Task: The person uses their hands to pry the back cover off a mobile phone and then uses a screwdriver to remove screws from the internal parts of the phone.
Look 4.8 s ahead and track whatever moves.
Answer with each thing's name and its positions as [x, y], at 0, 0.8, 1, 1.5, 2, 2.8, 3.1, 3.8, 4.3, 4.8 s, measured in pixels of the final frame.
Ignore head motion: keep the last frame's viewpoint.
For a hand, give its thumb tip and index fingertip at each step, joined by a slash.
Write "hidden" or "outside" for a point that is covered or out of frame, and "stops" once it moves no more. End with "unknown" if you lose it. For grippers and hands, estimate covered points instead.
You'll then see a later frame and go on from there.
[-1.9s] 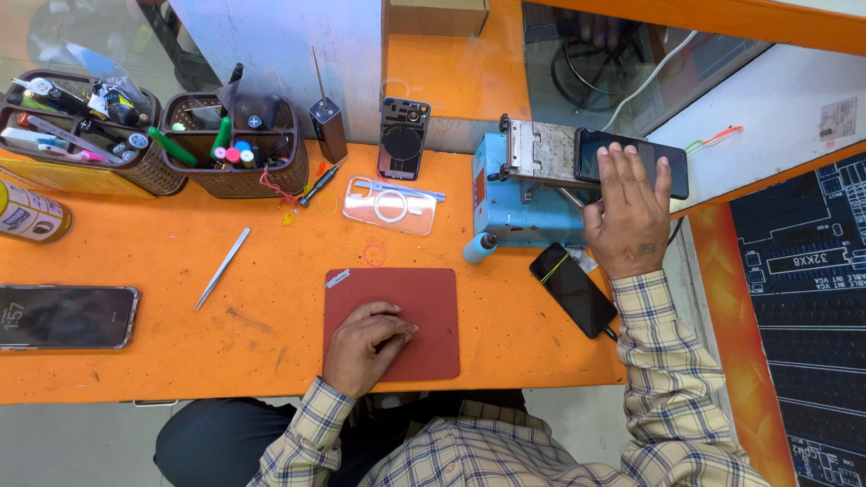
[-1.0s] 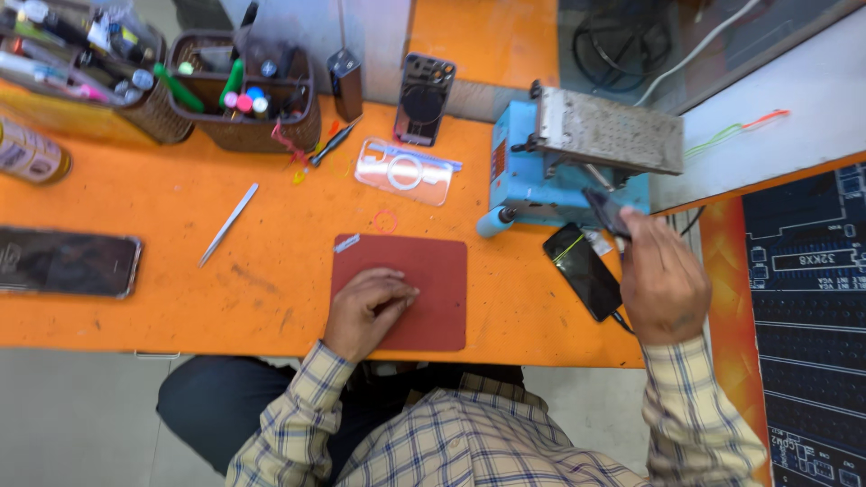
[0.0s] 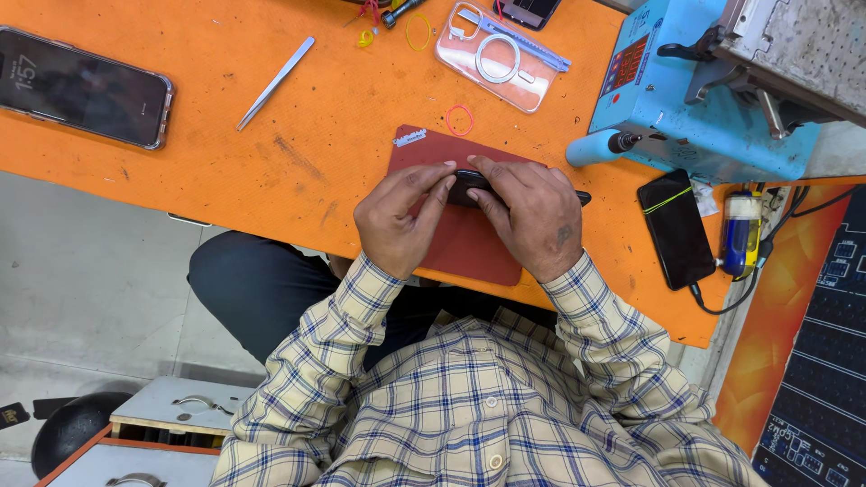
black smartphone: [514, 193] [520, 197] [520, 196] [522, 200] [524, 200] [519, 205] stops
left hand: [445, 181]/[445, 165] [448, 187]/[452, 167] [449, 193]/[459, 171] [453, 194]/[465, 177] [459, 212]/[471, 186] [449, 195]/[452, 178] [449, 201]/[453, 178] [450, 208]/[455, 185] [457, 225]/[465, 190] [453, 197]/[458, 181]
right hand: [472, 195]/[477, 159] [473, 199]/[476, 161] [474, 198]/[480, 166] [476, 200]/[483, 175] [479, 196]/[482, 181] [462, 207]/[481, 174] [459, 208]/[477, 178] [458, 212]/[476, 182] [468, 207]/[477, 184] [457, 215]/[477, 188]

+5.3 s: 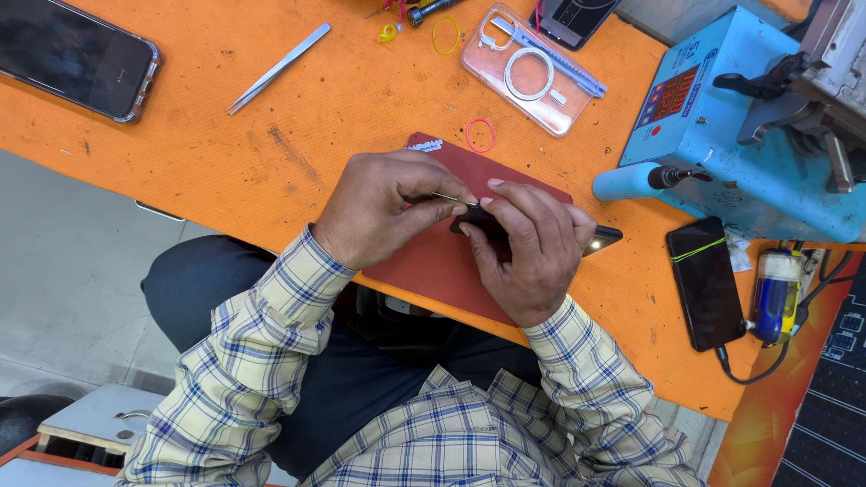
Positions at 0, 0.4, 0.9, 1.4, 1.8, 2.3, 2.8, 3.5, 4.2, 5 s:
black smartphone: [536, 230] [528, 232] [528, 229] [529, 229] [530, 229] [530, 226] [522, 238] [511, 233] [501, 250] [504, 251]
thin metal prying blade: [453, 199] [462, 210] [449, 204] hidden hidden hidden [397, 163] stops
left hand: [457, 209]/[466, 196] [454, 214]/[463, 201] [452, 215]/[451, 195] [449, 219]/[450, 203] [446, 225]/[451, 207] [395, 186]/[396, 169] [505, 305]/[530, 195] [504, 307]/[516, 169] [503, 318]/[522, 187] [497, 323]/[523, 191]
right hand: [465, 223]/[491, 202] [467, 226]/[492, 210] [469, 228]/[493, 213] [470, 230]/[492, 217] [471, 230]/[495, 217] [477, 228]/[492, 215] [551, 218]/[565, 211] [582, 167]/[530, 184] [560, 249]/[529, 207] [555, 248]/[530, 226]

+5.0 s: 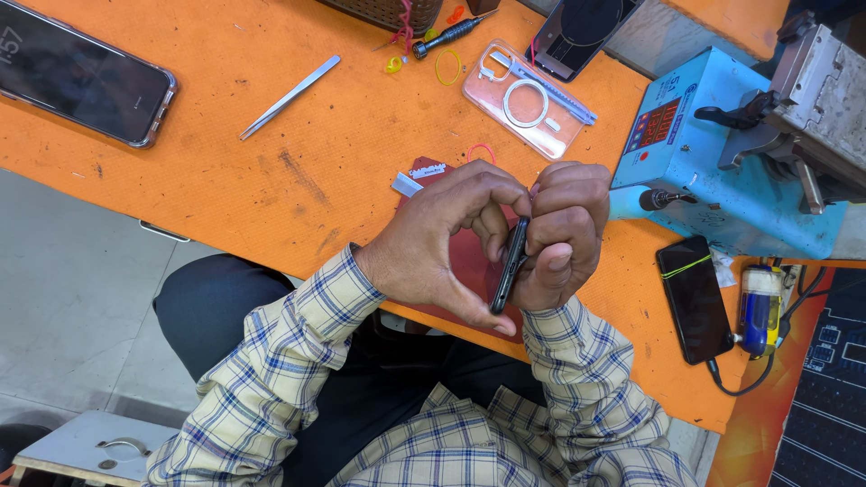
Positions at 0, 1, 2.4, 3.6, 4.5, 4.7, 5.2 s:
right hand: [562, 258]/[534, 241] [599, 267]/[538, 244] [563, 328]/[526, 278] [531, 334]/[514, 285] [571, 329]/[523, 288] stops

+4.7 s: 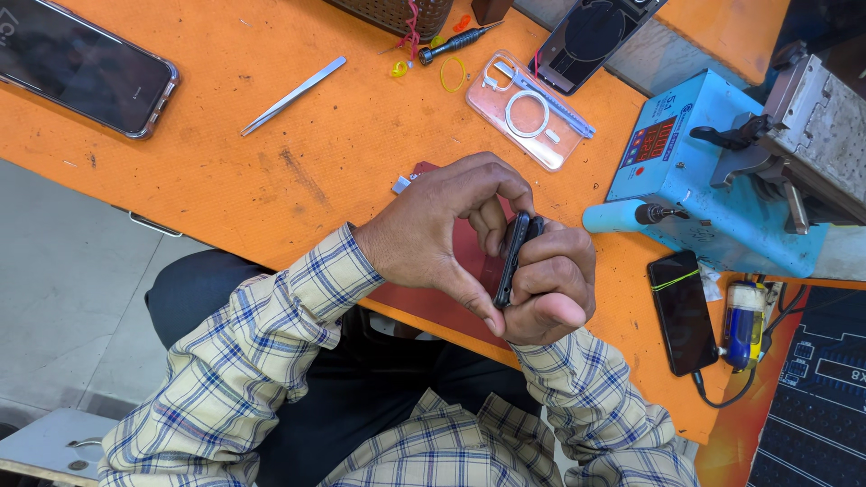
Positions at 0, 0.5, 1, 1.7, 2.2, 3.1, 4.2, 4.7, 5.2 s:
black smartphone: [514, 260] [514, 260] [515, 261] [506, 247] [496, 247] [509, 257] [472, 229] [479, 235] [480, 237]
left hand: [492, 331]/[523, 205] [491, 333]/[525, 207] [492, 332]/[524, 208] [494, 303]/[509, 192] [498, 304]/[491, 194] [507, 307]/[505, 199] [502, 195]/[523, 166] [503, 210]/[527, 171] [514, 208]/[525, 171]
right hand: [569, 326]/[520, 288] [569, 323]/[520, 288] [569, 325]/[520, 290] [486, 310]/[527, 266] [556, 257]/[531, 269] [519, 280]/[540, 251] [462, 259]/[524, 196] [474, 259]/[525, 207] [475, 267]/[516, 220]

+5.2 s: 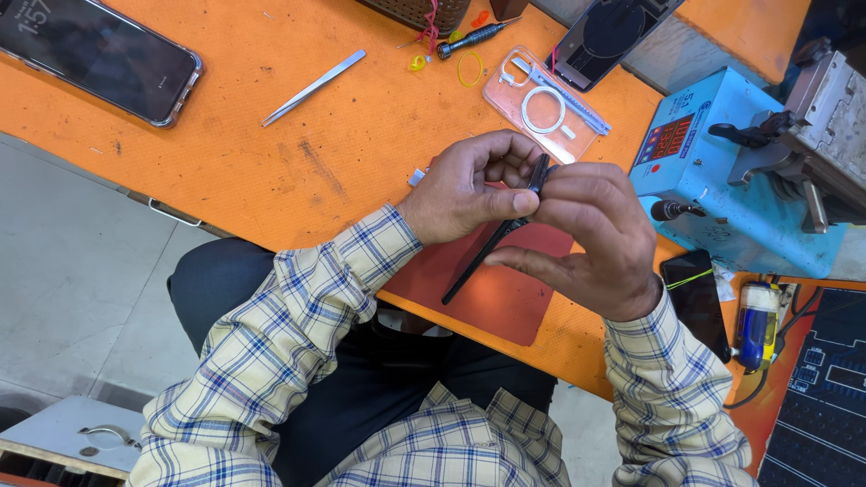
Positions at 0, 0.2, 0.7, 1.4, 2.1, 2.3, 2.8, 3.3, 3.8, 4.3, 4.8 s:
left hand: [531, 201]/[541, 166] [534, 202]/[543, 163] [532, 194]/[541, 164] [529, 200]/[540, 167] [539, 199]/[539, 161] [543, 191]/[537, 159] [546, 193]/[535, 159] [544, 189]/[535, 158] [540, 180]/[531, 154] stops
right hand: [492, 259]/[535, 212] [494, 261]/[519, 221] [492, 255]/[523, 223] [491, 258]/[498, 235] [487, 249]/[501, 231] [488, 248]/[498, 228] [493, 254]/[499, 237] [507, 253]/[491, 242] [506, 267]/[489, 257] [486, 261]/[486, 255] [507, 272]/[483, 256]

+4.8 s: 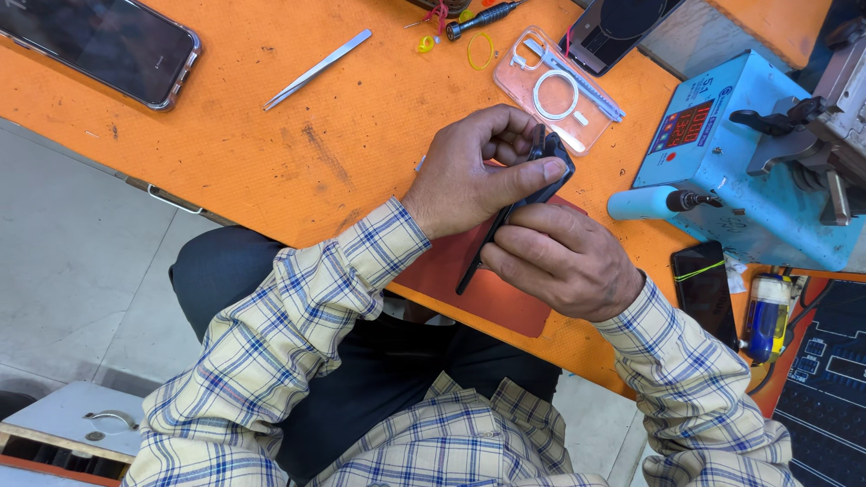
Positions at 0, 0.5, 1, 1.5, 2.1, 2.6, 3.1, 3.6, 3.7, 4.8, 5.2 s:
left hand: [556, 172]/[541, 140] [553, 171]/[541, 140] [554, 173]/[540, 143] [560, 175]/[541, 144] [546, 202]/[543, 136] [535, 206]/[539, 130] stops
right hand: [516, 266]/[492, 250] [514, 262]/[490, 255] [491, 265]/[495, 254] [514, 268]/[490, 250] [511, 266]/[494, 261] [488, 257]/[491, 256] [486, 268]/[491, 254] [509, 265]/[490, 256] [506, 268]/[491, 261] [512, 277]/[486, 262] [510, 277]/[486, 263]

